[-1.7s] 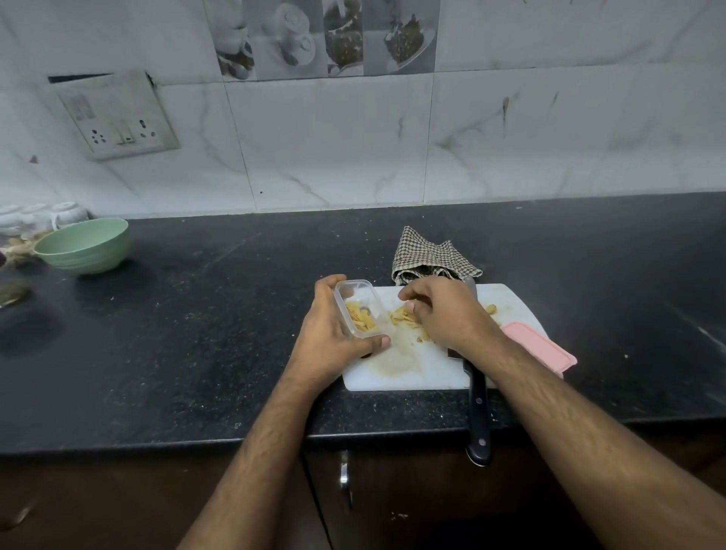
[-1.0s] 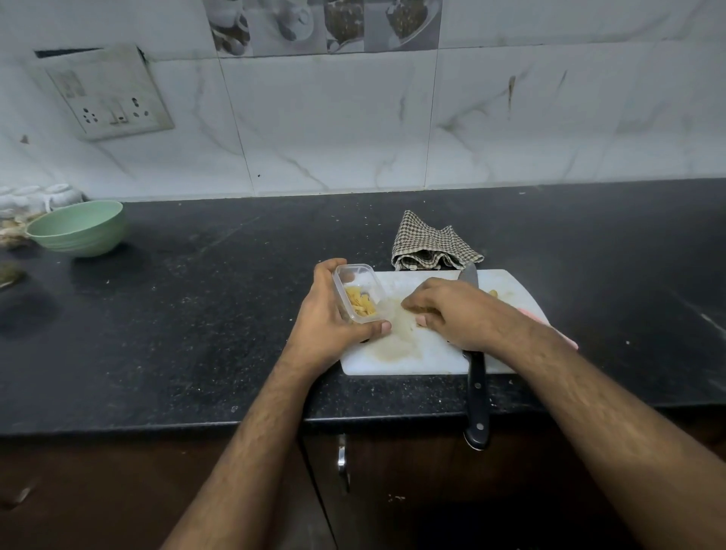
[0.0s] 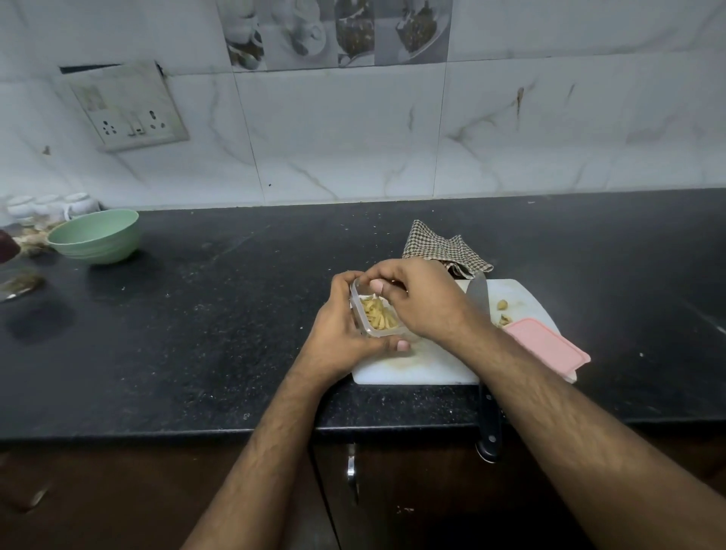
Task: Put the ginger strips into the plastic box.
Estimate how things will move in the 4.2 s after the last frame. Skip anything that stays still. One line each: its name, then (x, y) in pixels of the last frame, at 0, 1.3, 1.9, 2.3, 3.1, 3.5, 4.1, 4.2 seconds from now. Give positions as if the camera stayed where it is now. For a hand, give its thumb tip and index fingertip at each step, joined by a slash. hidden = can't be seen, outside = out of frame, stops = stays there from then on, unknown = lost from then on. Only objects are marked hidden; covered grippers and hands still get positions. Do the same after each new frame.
right hand: (372, 280)/(359, 280) (442, 303)/(438, 302) (432, 318)/(422, 327) (422, 293)/(415, 291) (430, 314)/(414, 324) (452, 317)/(422, 309) (431, 333)/(419, 338) (426, 327)/(413, 333)

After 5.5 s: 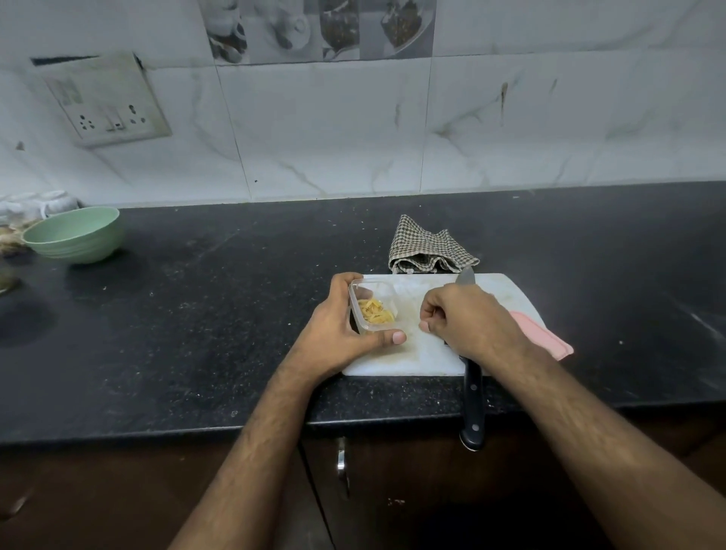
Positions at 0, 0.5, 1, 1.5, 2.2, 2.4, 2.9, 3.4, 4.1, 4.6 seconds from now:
clear plastic box: (374, 305) (397, 313) (402, 314) (407, 318) (399, 314) (397, 307) (398, 311) (404, 324) (558, 390) (547, 398)
pink lid: (544, 337) (544, 337) (544, 337) (544, 337) (544, 337) (544, 337) (544, 337) (520, 330) (658, 345) (599, 375)
black-handled kitchen knife: (472, 369) (472, 369) (472, 369) (497, 347) (507, 350) (481, 331) (461, 324) (488, 330) stops
bunch of ginger strips: (375, 311) (395, 319) (400, 321) (404, 324) (398, 319) (395, 313) (397, 316) (405, 327) (543, 387) hidden
left hand: (404, 335)/(365, 278) (425, 344)/(382, 284) (429, 345)/(386, 282) (429, 344)/(385, 279) (424, 336)/(377, 281) (424, 329)/(373, 278) (426, 335)/(378, 281) (428, 353)/(381, 283) (598, 443)/(513, 312) (578, 402)/(538, 326)
right hand: (422, 321)/(425, 321) (474, 288)/(471, 298) (477, 302)/(483, 312) (435, 366)/(470, 328) (463, 356)/(472, 318) (446, 330)/(457, 306) (430, 315)/(437, 310) (504, 329)/(518, 303) (650, 341)/(637, 311) (558, 373)/(547, 309)

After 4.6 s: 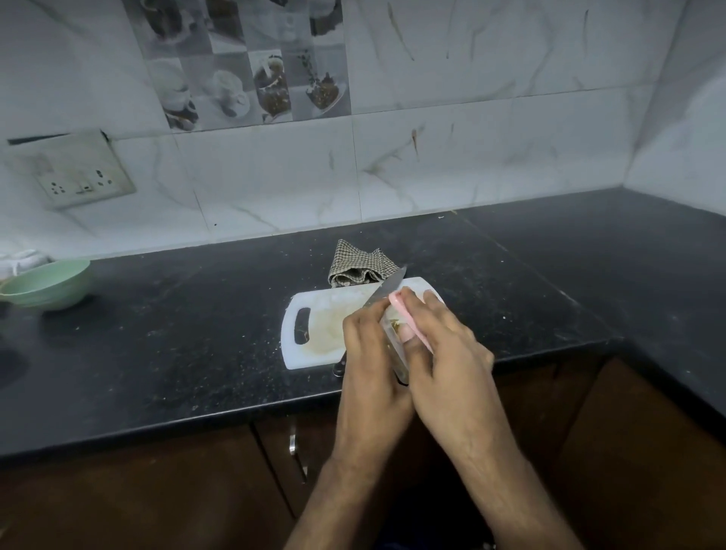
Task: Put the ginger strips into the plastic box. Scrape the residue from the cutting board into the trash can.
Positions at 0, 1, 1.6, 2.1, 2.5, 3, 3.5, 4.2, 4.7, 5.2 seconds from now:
clear plastic box: (396, 344) (393, 354) (393, 348) (455, 325) (451, 291) (434, 267) stops
pink lid: (410, 318) (405, 344) (398, 328) (460, 305) (452, 275) (434, 253) stops
black-handled kitchen knife: (383, 291) (383, 291) (383, 291) (383, 291) (383, 291) (383, 291) (383, 291) (383, 291) (354, 299) (349, 304)
left hand: (426, 348)/(393, 300) (414, 368)/(398, 312) (413, 373)/(396, 316) (451, 337)/(445, 299) (433, 308)/(424, 279) (373, 282)/(367, 270) (373, 289)/(368, 285) (370, 291)/(363, 308) (385, 324)/(363, 326) (363, 331)/(354, 331)
right hand: (402, 327)/(393, 286) (389, 364)/(392, 310) (410, 361)/(396, 328) (461, 328)/(460, 307) (469, 299)/(456, 284) (456, 267)/(443, 259) (414, 290)/(410, 288) (379, 317)/(369, 301) (381, 320)/(376, 301) (418, 305)/(410, 284)

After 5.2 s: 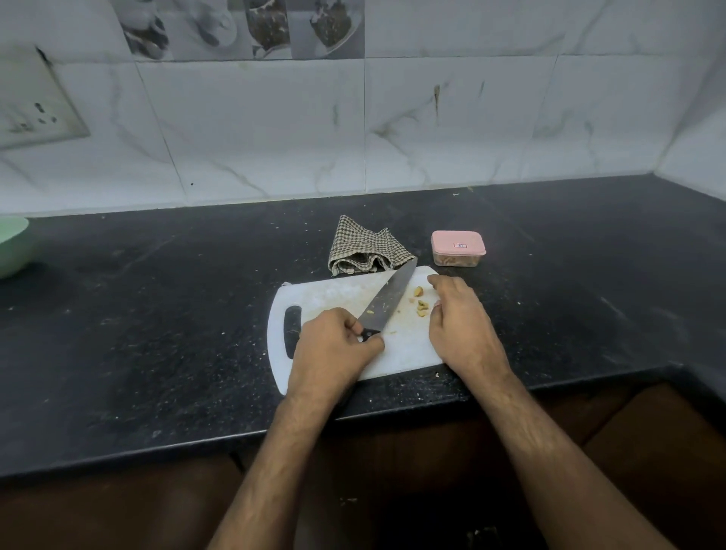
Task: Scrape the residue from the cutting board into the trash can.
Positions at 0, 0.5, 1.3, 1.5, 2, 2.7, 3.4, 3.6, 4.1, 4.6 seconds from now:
black-handled kitchen knife: (373, 323) (351, 328) (438, 340) (444, 347) (445, 358) (399, 375) (342, 401) (290, 438) outside outside
white cutting board: (363, 313) (363, 313) (363, 313) (363, 313) (378, 325) (328, 382) (269, 427) (209, 457) outside outside
small ginger scraps: (421, 304) (421, 304) (421, 304) hidden hidden hidden (328, 344) (280, 355) outside outside
left hand: (375, 337)/(363, 336) (351, 333)/(343, 348) (456, 396)/(448, 352) (407, 371)/(399, 354) (283, 339)/(259, 349) (237, 436)/(211, 451) (139, 474)/(165, 493) (26, 540)/outside outside outside
right hand: (441, 306)/(432, 278) (428, 303)/(425, 285) (442, 354)/(424, 345) (452, 357)/(434, 339) (455, 391)/(444, 354) (412, 400)/(410, 353) (359, 443)/(350, 394) (306, 491)/(291, 433) outside outside

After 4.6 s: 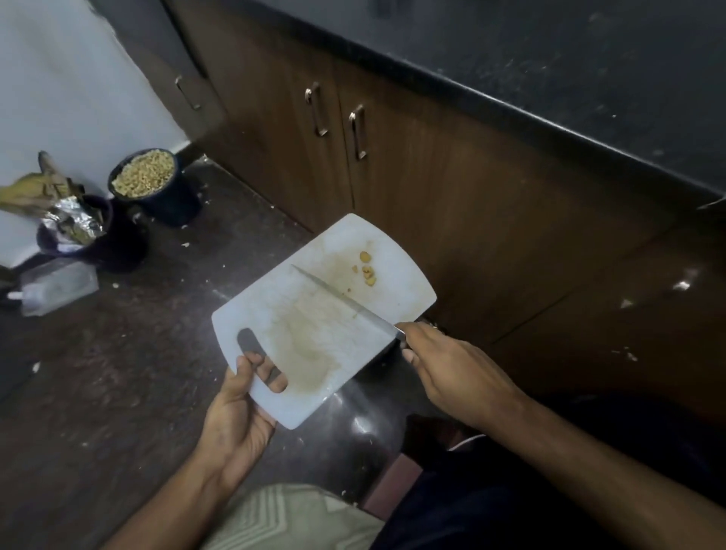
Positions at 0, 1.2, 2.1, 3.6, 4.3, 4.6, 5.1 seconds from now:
black-handled kitchen knife: (383, 323) (393, 338) (395, 344) (392, 328) (389, 328) (408, 305) (407, 325)
white cutting board: (323, 315) (331, 356) (330, 366) (322, 356) (325, 355) (323, 357) (319, 358)
small ginger scraps: (368, 270) (360, 314) (360, 316) hidden hidden hidden hidden
left hand: (247, 352)/(258, 358) (275, 381)/(286, 384) (284, 386)/(294, 382) (271, 382)/(282, 378) (270, 381)/(283, 378) (267, 387)/(276, 383) (269, 388)/(271, 385)
right hand: (406, 350)/(395, 335) (428, 356)/(405, 336) (428, 356)/(406, 340) (437, 338)/(405, 316) (435, 336)/(400, 315) (446, 315)/(422, 295) (445, 330)/(418, 307)

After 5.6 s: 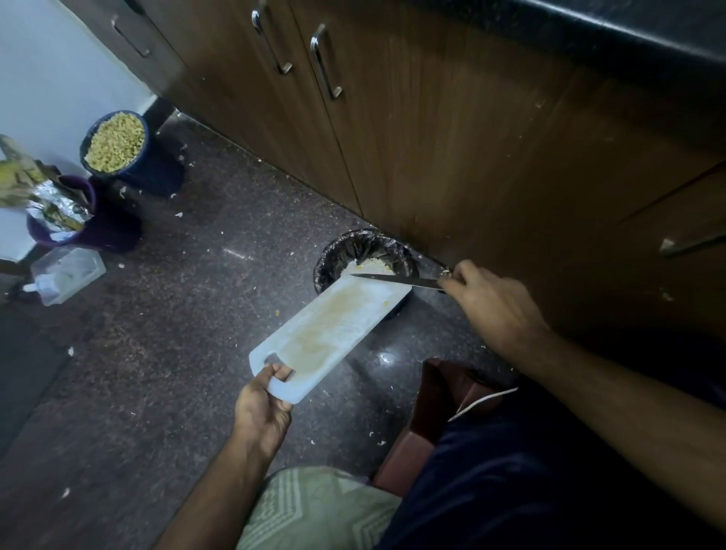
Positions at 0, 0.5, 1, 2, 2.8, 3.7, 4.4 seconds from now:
black-handled kitchen knife: (422, 282) (440, 286) (405, 301) (402, 288) (427, 272) (417, 299) (425, 292)
white cutting board: (329, 332) (306, 328) (319, 327) (314, 326) (311, 327) (299, 330) (295, 325)
left hand: (278, 364)/(284, 354) (264, 362)/(267, 358) (272, 356)/(279, 357) (270, 356)/(279, 355) (269, 360)/(278, 358) (264, 357)/(267, 354) (266, 353)/(265, 351)
right hand: (468, 295)/(442, 271) (512, 301)/(460, 274) (434, 303)/(415, 284) (428, 297)/(433, 285) (471, 283)/(443, 255) (464, 302)/(444, 291) (468, 301)/(443, 275)

